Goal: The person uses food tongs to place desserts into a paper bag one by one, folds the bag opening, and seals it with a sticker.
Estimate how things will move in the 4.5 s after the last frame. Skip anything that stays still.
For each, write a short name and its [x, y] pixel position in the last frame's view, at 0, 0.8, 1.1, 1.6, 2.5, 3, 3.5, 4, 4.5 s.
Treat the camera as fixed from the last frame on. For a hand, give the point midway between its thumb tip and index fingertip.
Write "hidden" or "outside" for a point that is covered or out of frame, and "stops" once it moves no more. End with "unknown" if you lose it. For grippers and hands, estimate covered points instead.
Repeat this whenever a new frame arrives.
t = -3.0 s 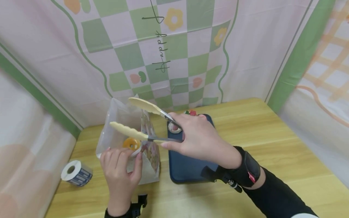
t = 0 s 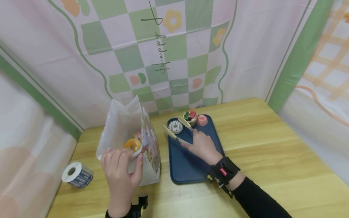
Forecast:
metal tongs with cream tips: [182, 132] [182, 134] [183, 134] [183, 132] [183, 126] [181, 123] [180, 119] [175, 117] [171, 117]
white striped donut: [175, 127] [175, 127] [175, 127] [175, 125] [174, 116] [171, 112] [168, 107] [160, 104] [154, 101]
right hand: [196, 136] [195, 138] [195, 140] [195, 139] [196, 133] [196, 133] [194, 130] [191, 130] [187, 126]

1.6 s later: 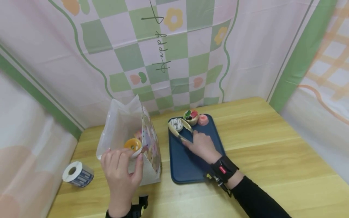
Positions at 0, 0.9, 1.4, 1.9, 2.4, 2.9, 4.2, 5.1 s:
metal tongs with cream tips: [183, 132] [184, 126] [182, 123] [181, 119] [176, 117] [171, 117] [147, 129] [178, 118]
white striped donut: [176, 125] [174, 116] [172, 112] [168, 107] [161, 104] [154, 102] [122, 117] hidden
right hand: [196, 139] [197, 133] [197, 133] [195, 130] [192, 129] [188, 126] [166, 133] [195, 125]

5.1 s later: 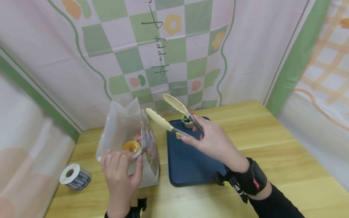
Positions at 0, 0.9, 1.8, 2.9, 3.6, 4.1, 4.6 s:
metal tongs with cream tips: [176, 120] [192, 122] [196, 122] [198, 125] stops
right hand: [193, 127] [205, 129] [208, 127] [209, 131] stops

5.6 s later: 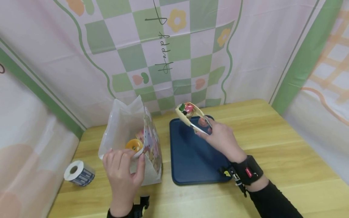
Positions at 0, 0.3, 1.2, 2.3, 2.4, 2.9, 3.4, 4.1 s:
metal tongs with cream tips: [196, 120] [193, 118] [186, 114] [172, 115] [173, 115] [165, 119] [156, 123] [158, 121]
fruit-topped cupcake: [187, 110] [183, 108] [173, 103] [154, 101] [154, 100] [144, 104] [134, 110] [138, 127]
right hand: [207, 128] [205, 128] [204, 130] [192, 123] [193, 122] [186, 126] [178, 129] [179, 127]

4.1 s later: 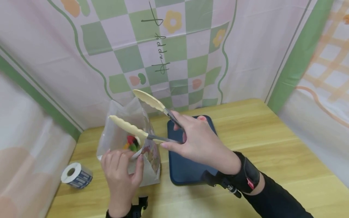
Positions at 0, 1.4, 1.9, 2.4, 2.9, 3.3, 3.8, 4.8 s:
metal tongs with cream tips: [153, 122] [198, 117] [204, 119] [207, 120] [208, 121] [209, 124] [210, 127] [210, 128]
right hand: [173, 128] [210, 128] [215, 131] [217, 131] [218, 131] [220, 131] [221, 132] [222, 135]

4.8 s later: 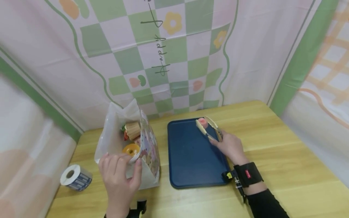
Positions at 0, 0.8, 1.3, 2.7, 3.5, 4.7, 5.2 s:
metal tongs with cream tips: [210, 130] [210, 127] [206, 123] [188, 117] [169, 120] [148, 131] [167, 122]
small pink dessert: [203, 123] [200, 118] [193, 114] [168, 104] [145, 108] [125, 125] [134, 154]
right hand: [222, 138] [221, 132] [218, 129] [202, 124] [185, 128] [167, 135] [187, 129]

